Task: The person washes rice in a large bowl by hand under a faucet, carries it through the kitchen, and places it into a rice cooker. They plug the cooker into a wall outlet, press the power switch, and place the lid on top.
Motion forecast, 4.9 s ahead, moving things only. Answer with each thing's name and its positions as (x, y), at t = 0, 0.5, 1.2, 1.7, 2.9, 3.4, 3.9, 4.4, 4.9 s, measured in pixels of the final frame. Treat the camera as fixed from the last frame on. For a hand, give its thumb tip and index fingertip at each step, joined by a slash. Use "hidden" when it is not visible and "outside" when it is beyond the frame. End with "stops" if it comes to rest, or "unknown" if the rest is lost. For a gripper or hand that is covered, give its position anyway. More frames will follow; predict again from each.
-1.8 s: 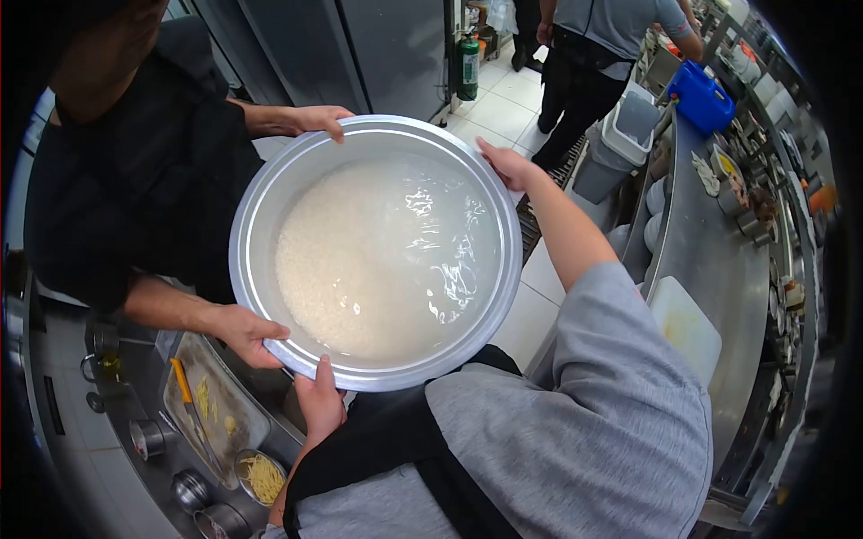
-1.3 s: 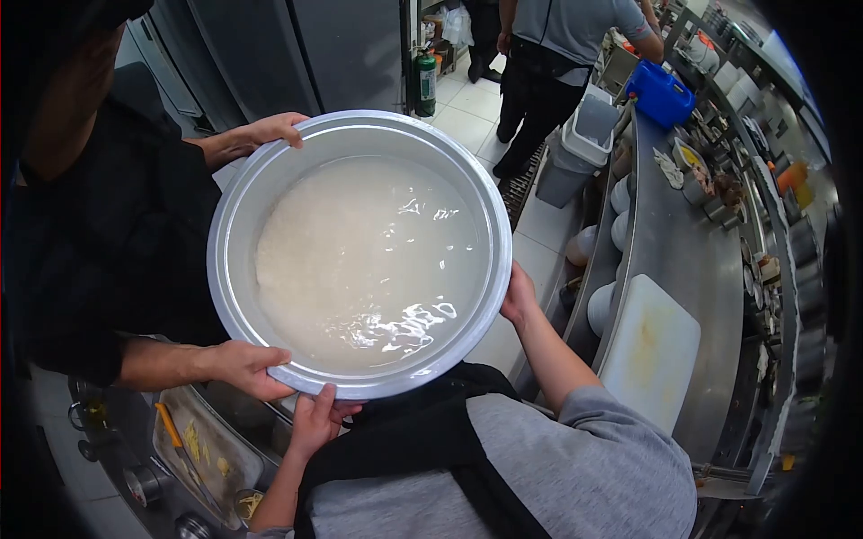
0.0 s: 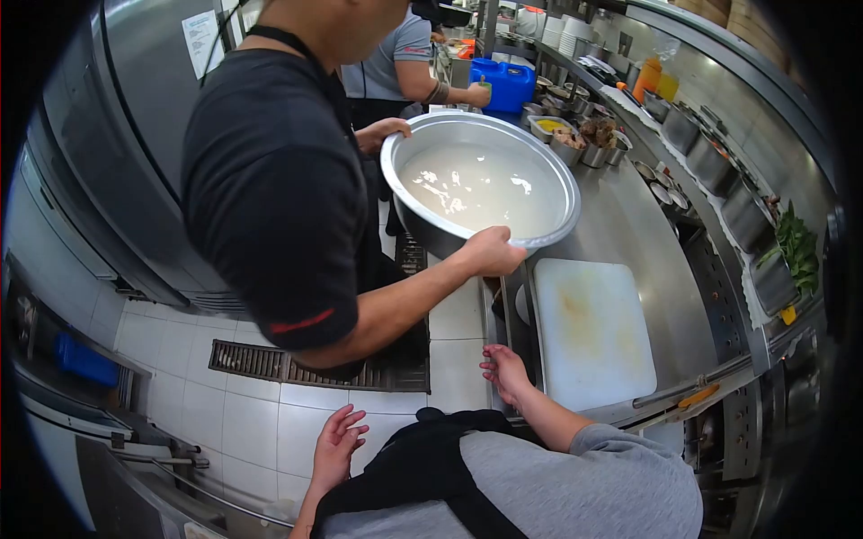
left hand: (354, 429)/(352, 408) (379, 392)/(385, 378) (314, 334)/(320, 333) (201, 258)/(191, 251) (259, 200)/(263, 196) (330, 130)/(338, 127) (299, 175)/(299, 180) (369, 84)/(372, 84) (362, 99)/(358, 104)
right hand: (492, 350)/(484, 348) (443, 348)/(436, 349) (341, 289)/(335, 295) (273, 211)/(269, 214) (335, 245)/(339, 247) (373, 223)/(377, 228) (406, 168)/(407, 171) (402, 115)/(406, 121) (400, 76)/(401, 79)

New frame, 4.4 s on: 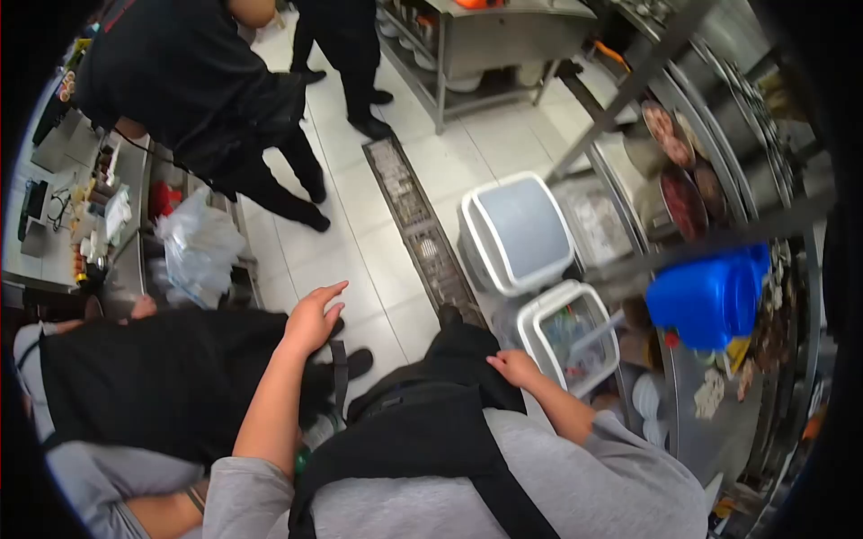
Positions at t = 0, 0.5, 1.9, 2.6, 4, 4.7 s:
left hand: (339, 309)/(345, 292) (313, 275)/(311, 285) (195, 92)/(197, 93) (174, 61)/(165, 63) (175, 42)/(173, 45) (166, 47)/(162, 50)
right hand: (486, 358)/(499, 364) (366, 139)/(369, 143) (306, 39)/(308, 43) (267, 20)/(266, 23) (230, 23)/(232, 25) (183, 24)/(183, 26)

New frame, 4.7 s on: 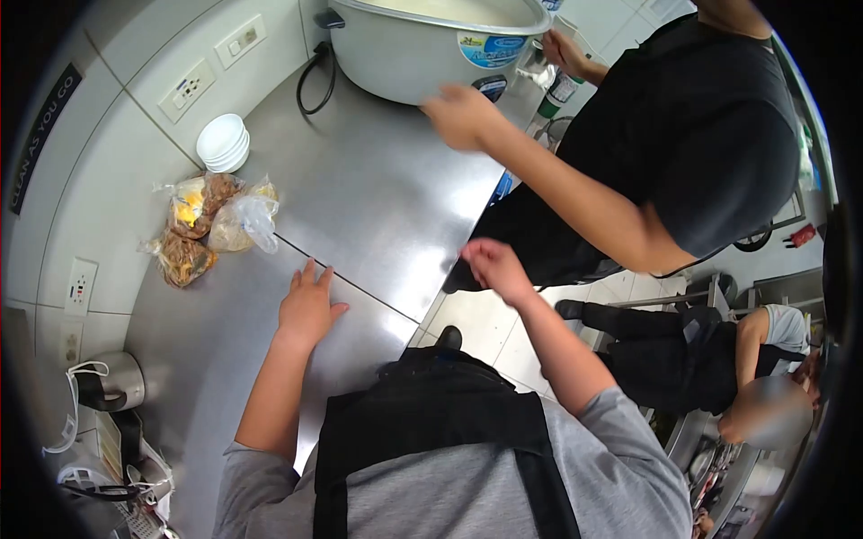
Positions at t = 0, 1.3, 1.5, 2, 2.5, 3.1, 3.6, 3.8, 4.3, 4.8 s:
left hand: (343, 306)/(328, 269) (479, 43)/(470, 30) (482, 49)/(471, 33) (483, 53)/(477, 26) (482, 54)/(468, 25) (485, 55)/(468, 28) (483, 57)/(469, 29) (495, 52)/(466, 29) (486, 49)/(466, 28) (482, 52)/(468, 27)
right hand: (466, 253)/(461, 257) (494, 105)/(498, 101) (496, 108)/(502, 103) (544, 90)/(539, 91) (476, 40)/(466, 38) (472, 45)/(443, 37) (439, 46)/(415, 39) (407, 37)/(383, 29) (426, 32)/(415, 34) (503, 27)/(473, 24)

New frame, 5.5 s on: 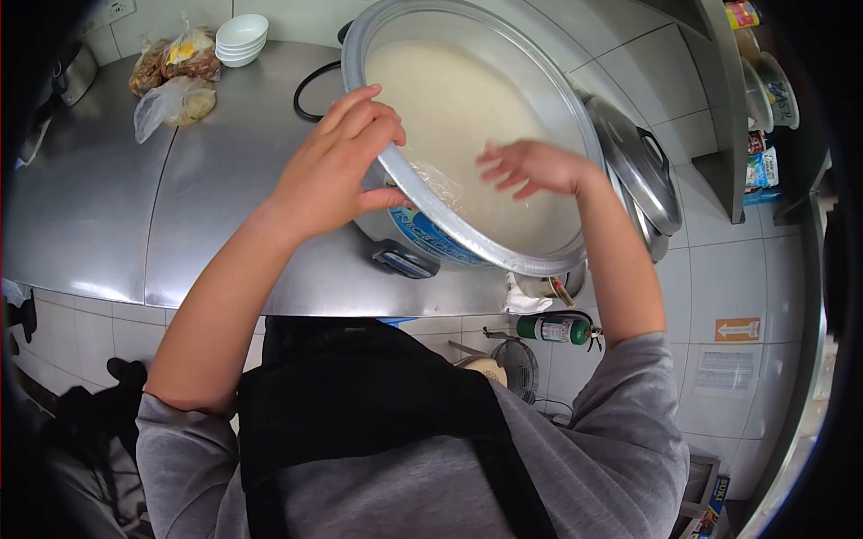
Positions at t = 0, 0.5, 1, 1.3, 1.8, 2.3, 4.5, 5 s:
left hand: (392, 194)/(395, 143) (393, 191)/(395, 144) (393, 193)/(402, 143) (389, 193)/(407, 148) (406, 186)/(405, 134) (312, 230)/(276, 189) (382, 348)/(405, 372) (361, 355)/(369, 365)
right hand: (487, 147)/(482, 166) (480, 85)/(479, 127) (485, 95)/(483, 132) (519, 143)/(511, 147) (576, 329)/(575, 321) (519, 295)/(542, 297) (350, 360)/(352, 340) (324, 399)/(323, 395)

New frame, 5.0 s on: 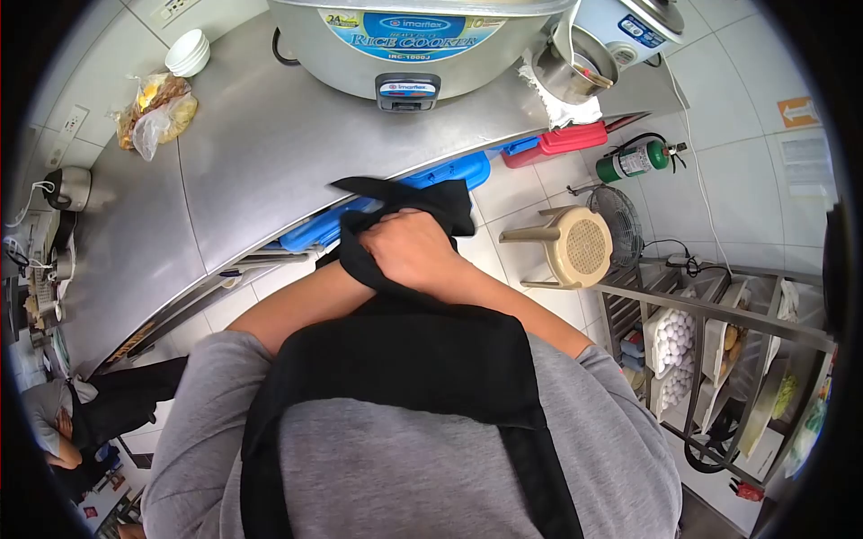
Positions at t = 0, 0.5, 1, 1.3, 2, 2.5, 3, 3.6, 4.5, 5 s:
black power cord with plug: (282, 49) (282, 49) (282, 49) (282, 49) (282, 49) (282, 49) (282, 49) (266, 28) (266, 45) (190, 52)
left hand: (379, 167)/(379, 159) (365, 156)/(343, 156) (397, 196)/(408, 185) (383, 188)/(384, 178) (187, 309)/(160, 289) (187, 383)/(163, 351) (226, 348)/(224, 320) (131, 255)/(120, 245) stops
right hand: (375, 248)/(375, 247) (376, 201)/(352, 174) (405, 194)/(381, 200) (383, 181)/(374, 174) (163, 371)/(166, 360) (177, 329)/(181, 323) (304, 310)/(312, 300) (242, 69)/(261, 53) (272, 39)/(285, 19) (177, 13)/(173, 27)

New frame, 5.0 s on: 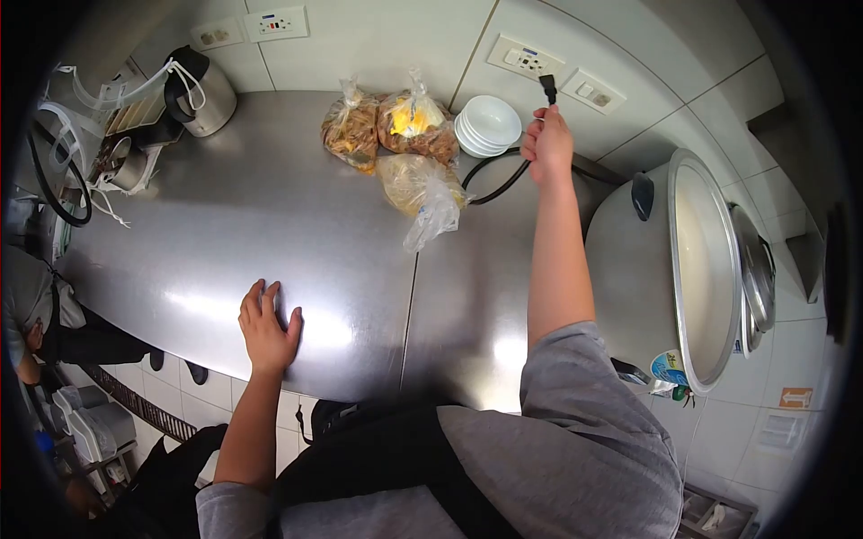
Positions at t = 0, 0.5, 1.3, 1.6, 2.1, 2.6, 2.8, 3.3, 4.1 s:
right hand: (558, 108)/(538, 114) (541, 96)/(526, 103) (532, 91)/(533, 107) (534, 89)/(535, 103) (531, 134)/(564, 130) (512, 463)/(505, 460) (596, 411)/(592, 403) (620, 376)/(619, 365) (747, 359)/(743, 354)

